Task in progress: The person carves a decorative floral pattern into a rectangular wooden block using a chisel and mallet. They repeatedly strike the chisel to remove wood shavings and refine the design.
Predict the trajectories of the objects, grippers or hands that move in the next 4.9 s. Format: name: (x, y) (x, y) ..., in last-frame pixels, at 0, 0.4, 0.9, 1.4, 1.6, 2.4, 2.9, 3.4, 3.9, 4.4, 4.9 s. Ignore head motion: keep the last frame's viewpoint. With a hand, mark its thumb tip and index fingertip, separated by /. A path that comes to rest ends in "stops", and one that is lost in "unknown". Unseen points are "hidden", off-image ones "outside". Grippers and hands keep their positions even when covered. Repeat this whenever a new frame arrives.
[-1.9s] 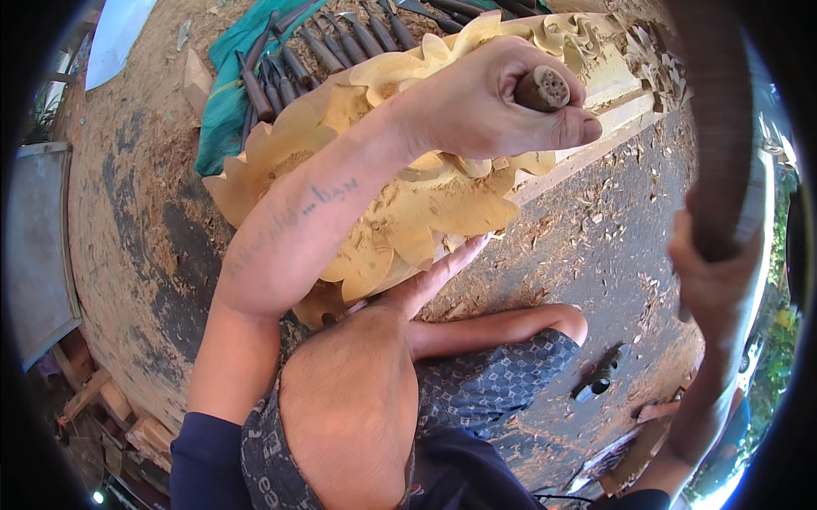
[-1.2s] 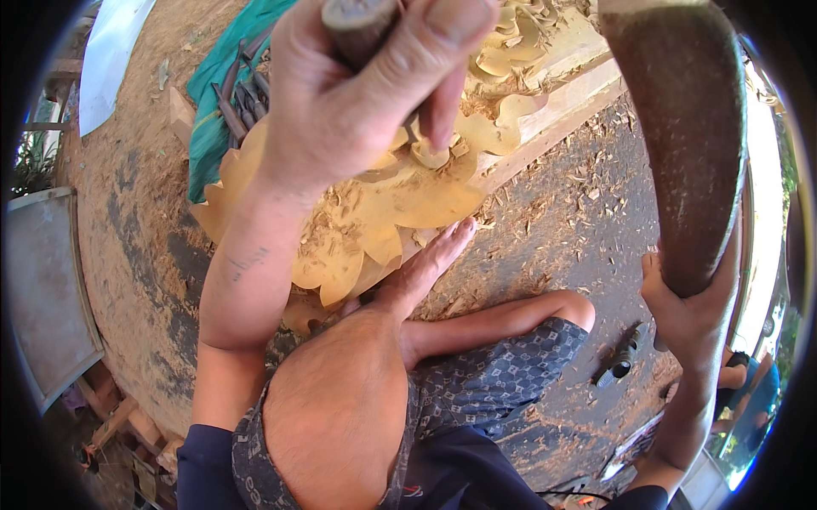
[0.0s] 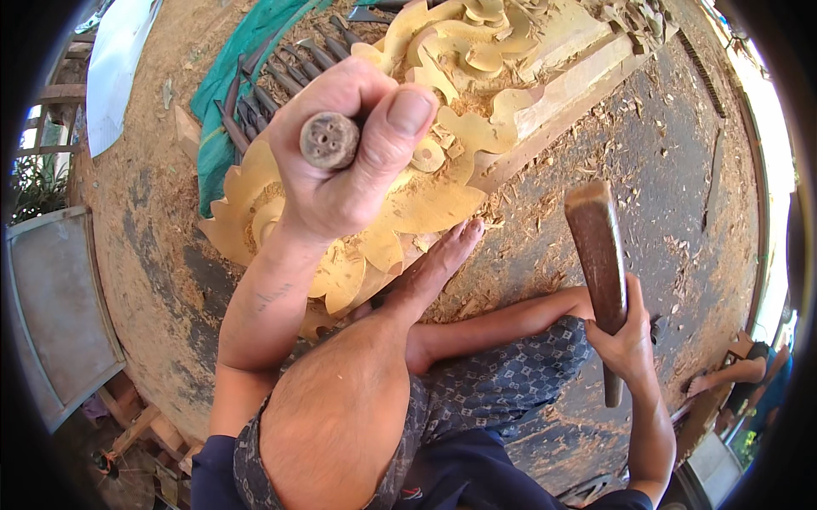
narrow chisel with wooden handle: (334, 140) (363, 131) (405, 187) (440, 242) (438, 237) (443, 216) (440, 231) (494, 242) (247, 68) (232, 117) (449, 259)
tapered wooden mallet: (603, 274) (585, 312) (591, 307) (597, 308) (596, 343) (567, 368) (577, 377) (604, 380) (598, 314) (599, 308) (626, 330)
left hand: (414, 102)/(405, 135) (340, 17)/(368, 86) (379, 41)/(394, 102) (501, 333)/(471, 309) (495, 321)/(467, 303) (503, 300)/(481, 289) (476, 316)/(459, 300) (510, 352)/(507, 324) (188, 48)/(246, 23) (110, 109)/(160, 59) (513, 345)/(493, 326)
right hand: (594, 322)/(612, 273) (570, 344)/(596, 306) (571, 339)/(596, 297) (573, 343)/(610, 304) (570, 340)/(606, 308) (564, 311)/(590, 297) (565, 323)/(601, 309) (573, 315)/(618, 300) (572, 347)/(595, 314) (575, 339)/(593, 308) (588, 316)/(624, 289)

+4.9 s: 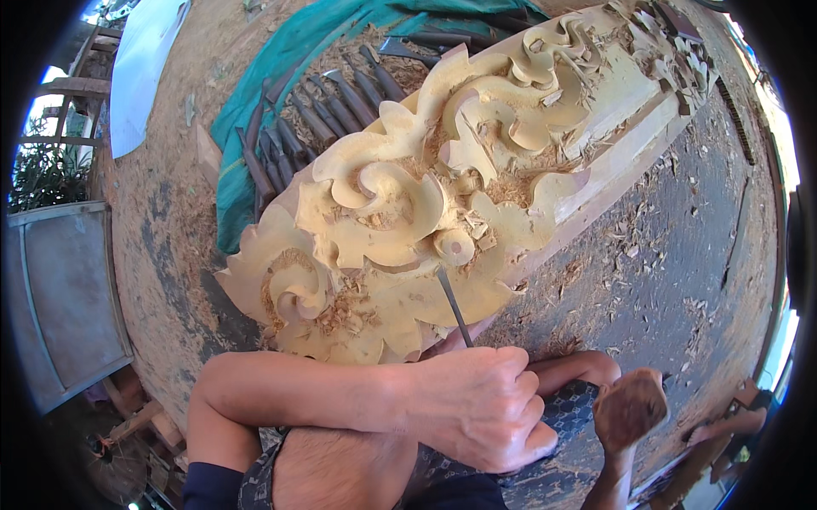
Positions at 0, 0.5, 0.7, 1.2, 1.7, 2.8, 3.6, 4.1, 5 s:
narrow chisel with wooden handle: (471, 348) (450, 321) (452, 316) (451, 308) (458, 309) (459, 316) (453, 306) (457, 335) (436, 300)
tapered wooden mallet: (629, 408) (572, 435) (578, 440) (570, 448) (564, 434) (556, 441) (564, 455) (590, 457) (640, 402)
left hand: (518, 433)/(502, 419) (499, 397)/(477, 391) (500, 396)/(480, 387) (504, 388)/(485, 379) (502, 374)/(493, 369) (497, 396)/(473, 389) (488, 392)/(462, 381) (471, 414)/(459, 407) (550, 422)/(489, 385)
right hand: (597, 389)/(635, 371) (575, 393)/(609, 385) (579, 388)/(614, 385) (564, 389)/(598, 389) (555, 375)/(583, 378) (578, 377)/(596, 386) (569, 377)/(600, 392) (581, 385)/(625, 393) (592, 357)/(641, 346)

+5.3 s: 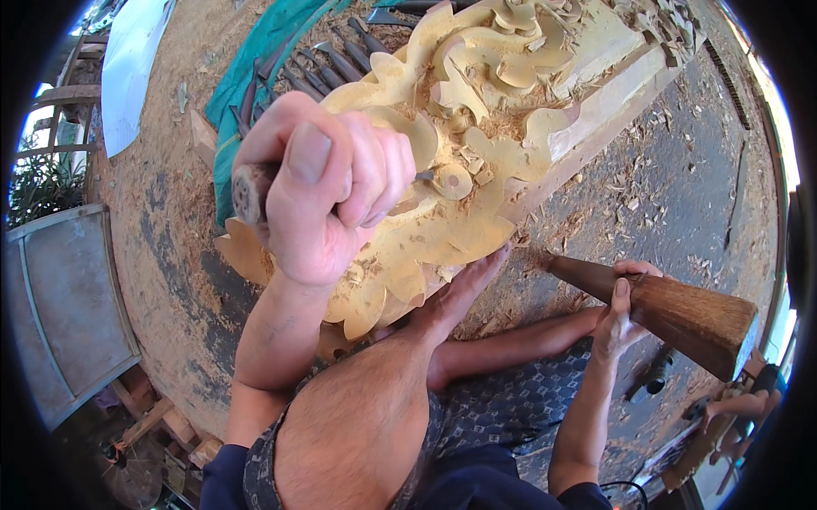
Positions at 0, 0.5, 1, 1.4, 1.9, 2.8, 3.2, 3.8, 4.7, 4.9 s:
narrow chisel with wooden handle: (274, 194) (287, 189) (406, 95) (365, 134) (391, 134) (379, 171) (349, 172) (348, 197) (399, 244) (491, 285)
tapered wooden mallet: (664, 306) (667, 290) (624, 109) (663, 194) (713, 190) (693, 186) (608, 198) (603, 341) (612, 314) (622, 316)
left hand: (266, 128)/(333, 184) (358, 137)/(352, 196) (483, 84)/(466, 111) (356, 13)/(381, 85) (482, 121)/(449, 149) (476, 151)/(434, 179) (319, 68)/(327, 146) (416, 159)/(394, 208) (588, 222)/(423, 194) (550, 381)/(520, 354)
right hand: (621, 280)/(641, 268) (609, 272)/(630, 254) (676, 222)/(680, 58) (649, 281)/(705, 182) (669, 251)/(718, 173) (658, 236)/(684, 110) (624, 284)/(648, 188) (587, 373)/(612, 327) (587, 362)/(624, 316) (590, 363)/(640, 321)

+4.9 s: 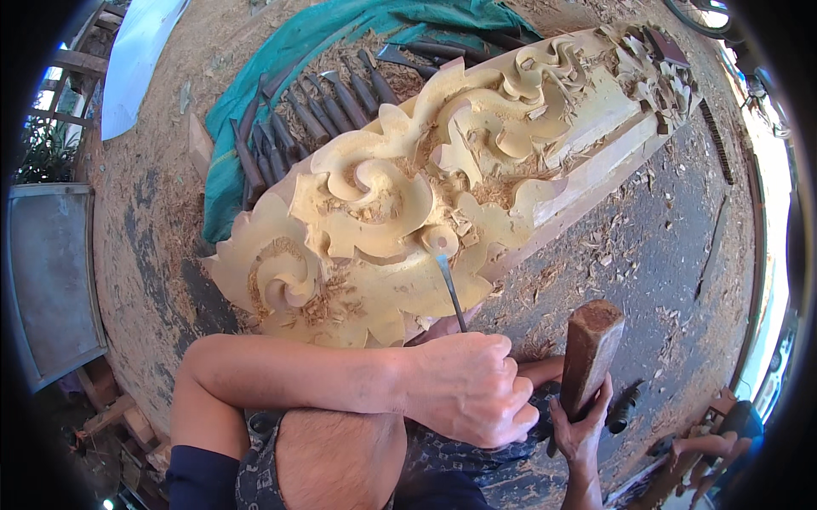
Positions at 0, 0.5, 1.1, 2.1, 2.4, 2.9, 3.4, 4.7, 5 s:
narrow chisel with wooden handle: (466, 335) (439, 305) (438, 303) (441, 315) (440, 307) (437, 302) (438, 293) (450, 333) (438, 308)
tapered wooden mallet: (586, 363) (556, 424) (553, 445) (575, 440) (564, 447) (537, 445) (529, 432) (585, 448) (553, 447)
left hand: (514, 423)/(488, 398) (489, 383)/(477, 371) (496, 375)/(467, 373) (464, 397)/(446, 386) (473, 396)/(454, 383) (461, 395)/(448, 380) (499, 388)/(460, 373) (471, 414)/(459, 405) (476, 382)/(460, 377)
right hand: (553, 405)/(603, 368) (541, 415)/(583, 392) (539, 383)/(574, 374) (552, 385)/(596, 370) (549, 386)/(588, 376) (545, 378)/(575, 374) (532, 381)/(572, 372) (544, 394)/(598, 382) (535, 393)/(578, 384)

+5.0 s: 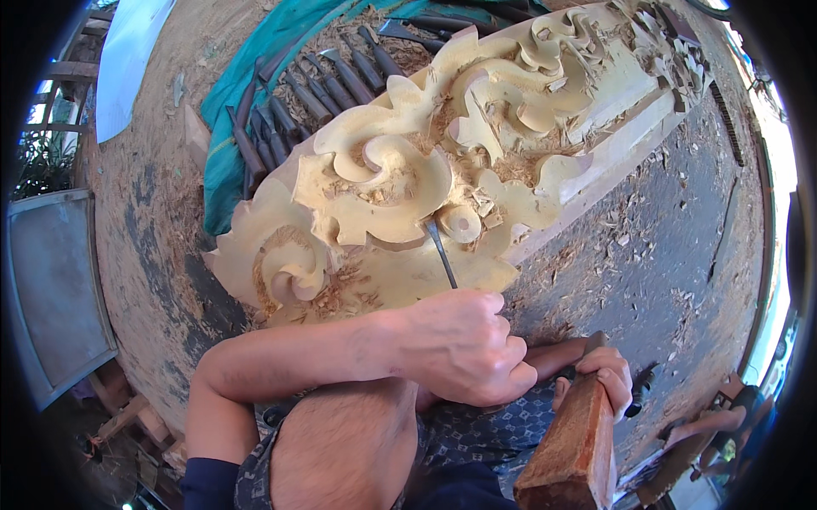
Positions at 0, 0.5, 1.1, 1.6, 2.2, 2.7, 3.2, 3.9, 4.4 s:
narrow chisel with wooden handle: (457, 293) (463, 321) (451, 284) (525, 319) (419, 254) (417, 217) (397, 210) (376, 203) hidden
tapered wooden mallet: (577, 436) (574, 422) (537, 412) (656, 354) (623, 231) (638, 210) (557, 192) (609, 187) (568, 231)
left hand: (499, 371)/(483, 366) (495, 402)/(479, 392) (517, 358)/(488, 353) (590, 327)/(542, 328) (466, 219)/(451, 196) (469, 181)/(444, 159) (395, 150)/(423, 173) (452, 185)/(432, 205) (411, 187)/(402, 129)
right hand: (558, 379)/(603, 371) (555, 358)/(600, 355) (542, 353)/(579, 345) (593, 329)/(625, 315) (593, 308)/(666, 241) (617, 293)/(699, 199) (613, 264)/(676, 145) (640, 279)/(682, 184) (612, 290)/(660, 201)

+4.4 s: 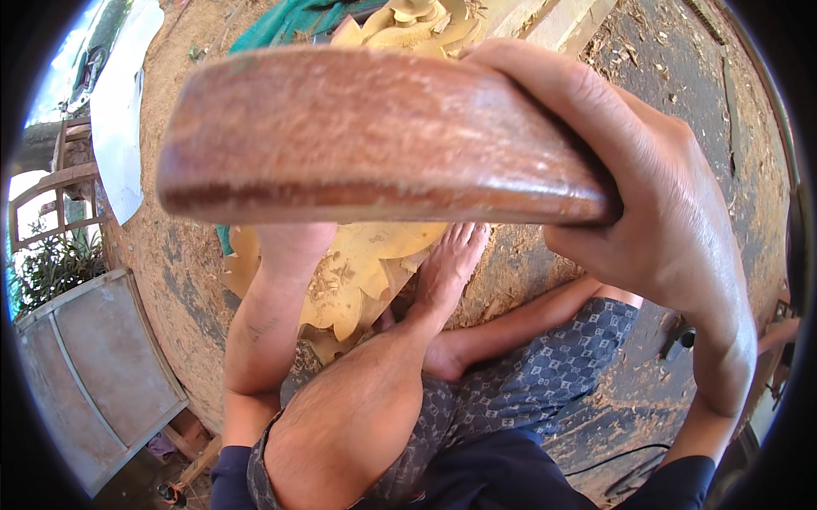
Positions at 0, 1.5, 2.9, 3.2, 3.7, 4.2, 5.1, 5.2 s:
narrow chisel with wooden handle: hidden (248, 201) (218, 197) (267, 174) (318, 198) (191, 212) (430, 271) (426, 269)
tapered wooden mallet: (408, 143) (427, 81) (618, 290) (620, 287) (627, 290) (624, 292) (593, 333) (589, 330)
left hand: (315, 167)/(300, 127) (290, 144)/(304, 178) (237, 163)/(269, 179) (276, 139)/(311, 166) (353, 158)/(368, 165) (93, 197)/(118, 212) (467, 347)/(450, 339) (469, 338)/(447, 332)
right hand: (544, 191)/(465, 59) (587, 170)/(513, 30) (609, 329)/(625, 277) (611, 327)/(625, 276) (611, 334)/(628, 281) (611, 329)/(624, 285) (586, 300)/(608, 272) (586, 300)/(606, 271)

